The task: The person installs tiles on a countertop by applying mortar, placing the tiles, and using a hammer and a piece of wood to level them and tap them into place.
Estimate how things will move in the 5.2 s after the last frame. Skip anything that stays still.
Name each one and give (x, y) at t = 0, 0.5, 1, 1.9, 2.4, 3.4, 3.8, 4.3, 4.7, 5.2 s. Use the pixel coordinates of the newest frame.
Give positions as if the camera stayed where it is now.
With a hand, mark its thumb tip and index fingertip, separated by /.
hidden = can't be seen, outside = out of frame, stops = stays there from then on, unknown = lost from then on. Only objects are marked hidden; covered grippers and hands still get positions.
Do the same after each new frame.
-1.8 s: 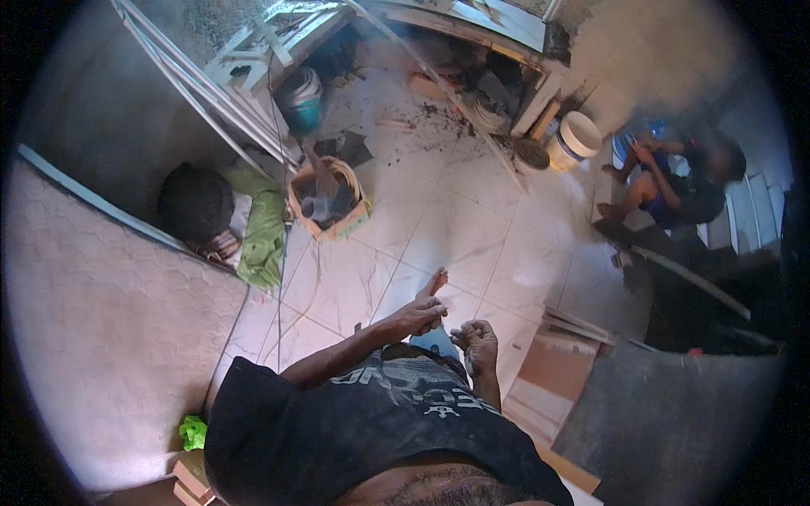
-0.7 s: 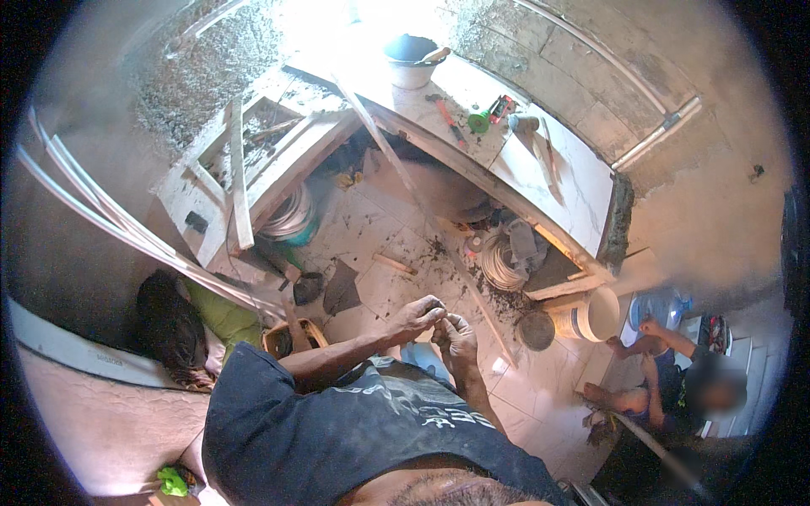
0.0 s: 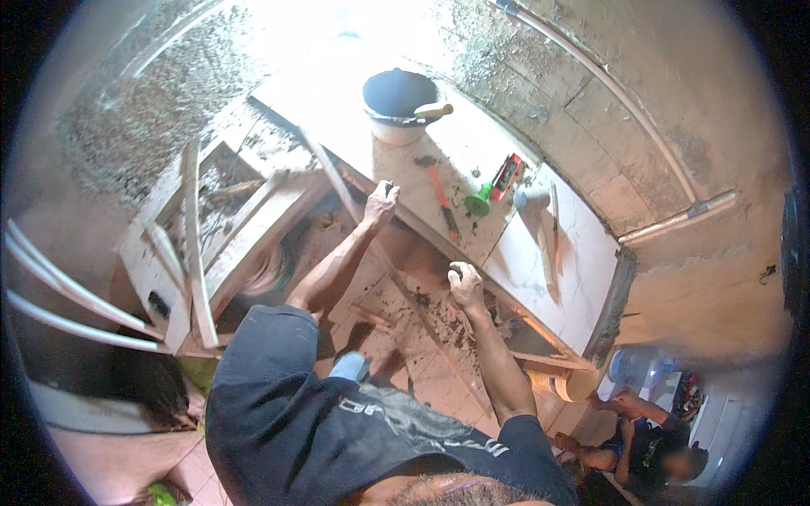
hammer with red-orange handle: (439, 195) (442, 191) (475, 249) (485, 416) (459, 402) (528, 392) (533, 384) (516, 389) (526, 368) (539, 371)
long thin wooden strip: (381, 256) (381, 256) (381, 256) (381, 256) (405, 335) (480, 339) (482, 327) (464, 313) (477, 315) (474, 292)
left hand: (397, 189)/(392, 189) (426, 170)/(425, 164) (425, 161)/(423, 155) (400, 328)/(391, 315) (404, 314)/(401, 308) (436, 293)/(436, 279) (447, 296)/(444, 284) (446, 295)/(451, 288) (455, 292)/(463, 288) (467, 291)/(475, 287)
right hand: (453, 271)/(454, 262) (452, 227)/(461, 220) (454, 277)/(458, 275) (464, 413)/(465, 416) (452, 398)/(443, 389) (528, 384)/(529, 385) (527, 372)/(530, 376) (507, 382)/(513, 385) (517, 369)/(530, 371) (540, 366)/(554, 366)

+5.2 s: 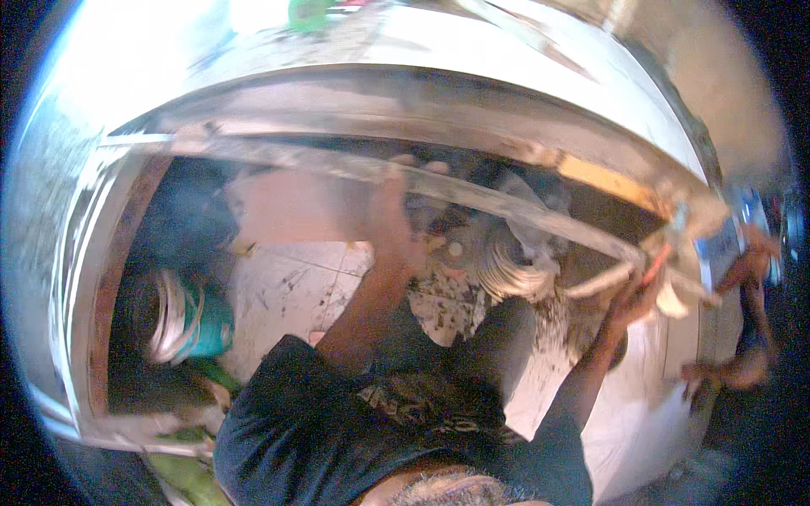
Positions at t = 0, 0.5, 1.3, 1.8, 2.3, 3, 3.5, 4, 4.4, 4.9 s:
hammer with red-orange handle: (657, 263) (582, 231) (648, 251) (665, 261) (673, 264) (703, 218) (708, 221) (684, 217) (623, 213) (593, 167)
long thin wooden strip: (428, 183) (336, 144) (321, 144) (316, 147) (325, 153) (362, 106) (369, 101) (468, 107) (390, 110) (382, 77)
left hand: (391, 169)/(412, 160) (440, 165)/(454, 169) (146, 142)/(153, 140) (118, 155)/(123, 155) (130, 145)/(134, 148) (181, 109)/(175, 115) (176, 107)/(165, 114) (183, 93)/(177, 93) (176, 115)/(169, 114) (206, 144)/(202, 140)
right hand: (643, 264)/(665, 247) (581, 237)/(609, 222) (646, 246)/(663, 235) (662, 247)/(674, 234) (676, 254)/(684, 238) (703, 227)/(707, 203) (706, 220)/(714, 202) (676, 208)/(700, 202) (616, 201)/(647, 180) (599, 172)/(627, 144)

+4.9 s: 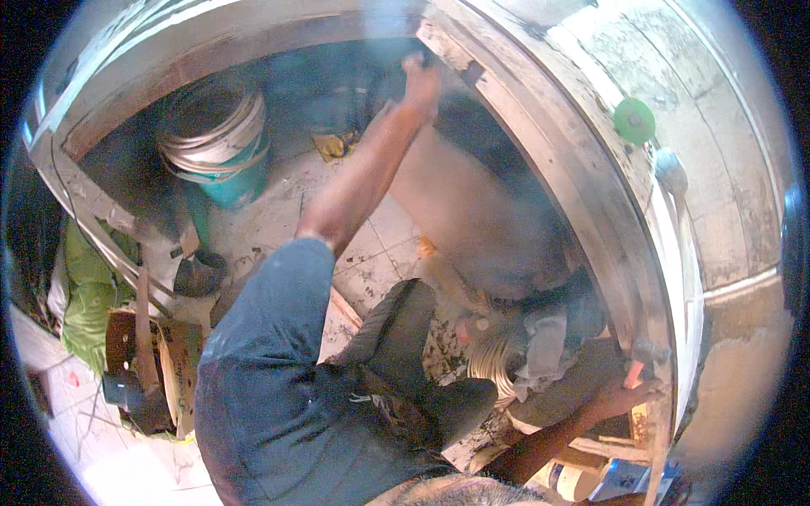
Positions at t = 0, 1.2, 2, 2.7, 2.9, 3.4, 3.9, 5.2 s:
hammer with red-orange handle: (634, 374) (631, 382) (623, 384) (623, 382) (619, 390) (578, 340) (512, 171) (591, 297)
long thin wooden strip: (592, 190) (604, 219) (613, 227) (608, 227) (615, 229) (609, 225) (613, 221) (615, 218)
left hand: (441, 65)/(437, 56) (554, 165)/(551, 158) (586, 172)/(583, 162) (580, 176)/(587, 164) (582, 180)/(593, 171) (583, 174)/(593, 169) (589, 165)/(582, 131) (585, 175)/(588, 164)
right hand: (634, 380)/(661, 381) (631, 388)/(656, 388) (624, 394)/(658, 383) (622, 394)/(658, 384) (620, 397)/(658, 384) (567, 362)/(572, 368) (527, 231)/(533, 214) (578, 330)/(594, 314)

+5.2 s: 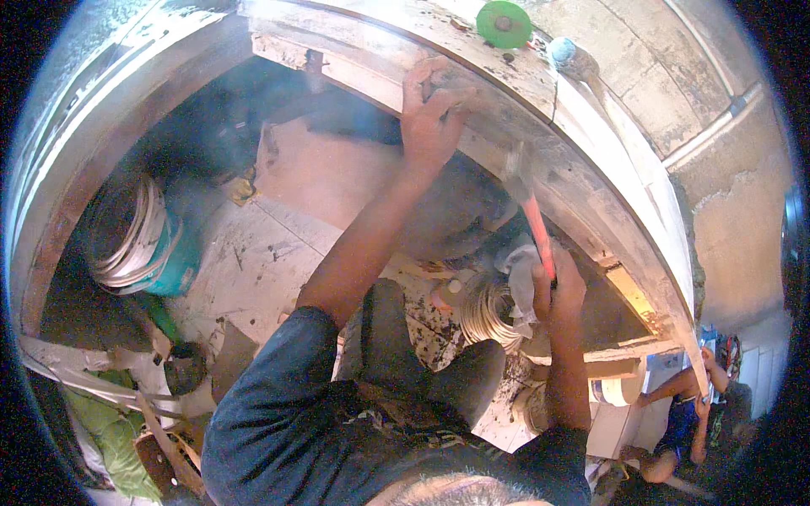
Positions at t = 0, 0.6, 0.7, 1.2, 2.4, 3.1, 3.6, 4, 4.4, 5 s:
hammer with red-orange handle: (537, 228) (490, 190) (485, 192) (511, 181) (497, 205) (504, 175) (505, 180) (507, 177) (615, 172) (600, 194)
left hand: (470, 107)/(467, 94) (465, 112)/(475, 93) (464, 109)/(474, 89) (465, 109)/(466, 91) (470, 110)/(476, 90) (466, 108)/(468, 86) (460, 108)/(470, 91) (465, 104)/(469, 92) (469, 104)/(466, 78) (390, 60)/(407, 19)
right hand: (537, 267)/(547, 243) (522, 242)/(531, 205) (523, 246)/(531, 206) (528, 250)/(539, 210) (524, 245)/(529, 215) (524, 236)/(527, 204) (525, 233)/(532, 206) (528, 223)/(536, 200) (586, 206)/(599, 210) (579, 227)/(586, 222)

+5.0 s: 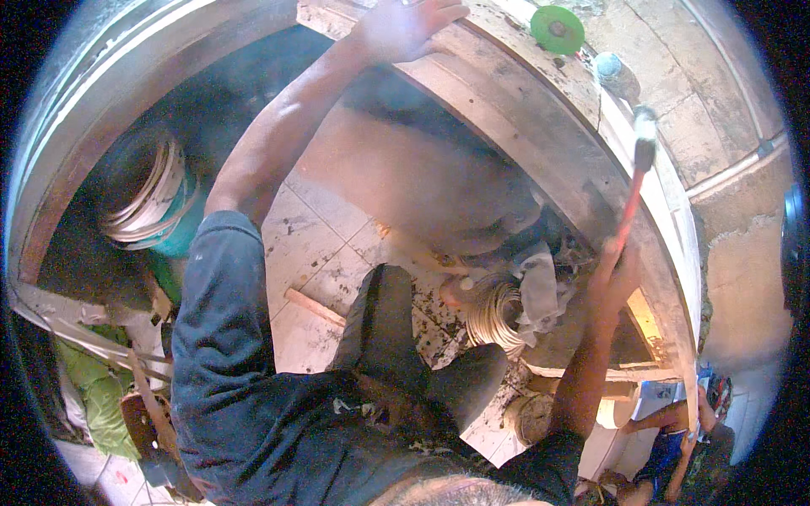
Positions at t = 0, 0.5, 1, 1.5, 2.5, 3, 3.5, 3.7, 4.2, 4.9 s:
hammer with red-orange handle: (629, 213) (522, 242) (517, 200) (560, 213) (678, 301) (676, 297) (664, 294) (670, 281) (668, 312) (678, 282)
long thin wooden strip: (554, 139) (556, 137) (554, 133) (541, 130) (533, 143) (547, 146) (567, 161) (603, 188) (589, 179) (575, 180)
left hand: (440, 47)/(463, 8) (431, 47)/(456, 9) (426, 50)/(451, 12) (419, 53)/(440, 12) outside outside outside (603, 121)/(610, 117) (625, 186)/(647, 184) (414, 104)/(402, 66)
right hand: (605, 242)/(611, 238) (536, 247)/(542, 229) (526, 229)/(534, 217) (545, 246)/(554, 233) (653, 295)/(650, 308) (654, 294)/(650, 307) (647, 290)/(647, 298) (649, 289)/(647, 294) (646, 298)/(646, 300) (640, 262)/(651, 252)

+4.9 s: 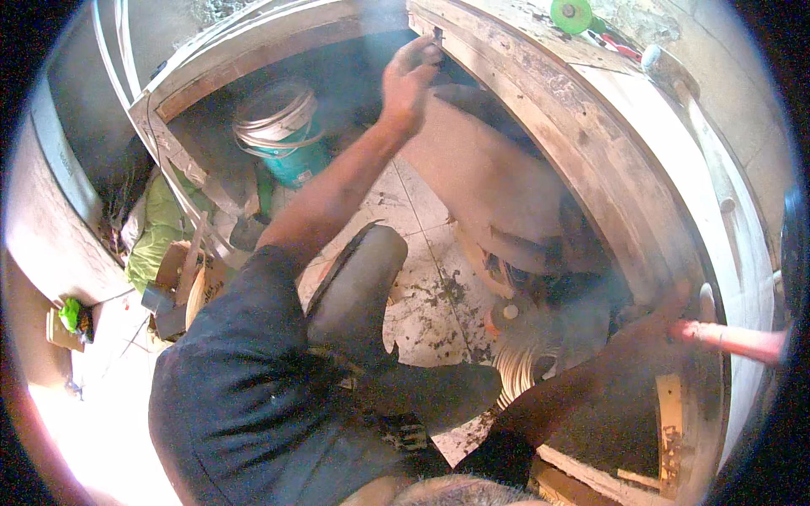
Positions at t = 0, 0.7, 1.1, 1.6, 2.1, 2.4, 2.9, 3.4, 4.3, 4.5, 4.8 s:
hammer with red-orange handle: (734, 339) (708, 420) hidden hidden hidden (738, 343) (426, 28) (404, 8) (407, 14) outside outside
long thin wooden strip: (601, 158) (523, 54) (543, 45) (542, 41) (542, 37) (508, 20) (497, 18) (510, 22) (515, 30) (483, 15) (485, 16)
left hand: (434, 65)/(433, 43) (389, 5)/(393, 6) (404, 0)/(409, 1) (404, 1)/(412, 2) outside outside (417, 3)/(421, 3) (434, 12)/(430, 1) (437, 16)/(435, 6) outside outside/(416, 5)
right hand: (682, 287)/(706, 288) (692, 333)/(721, 344) (678, 423)/(713, 420) (713, 387)/(700, 418) (717, 404)/(722, 451) (664, 340)/(700, 354) (432, 46)/(441, 30) (420, 19)/(412, 4) (419, 27)/(421, 13) (443, 13)/(456, 8) (437, 13)/(454, 7)

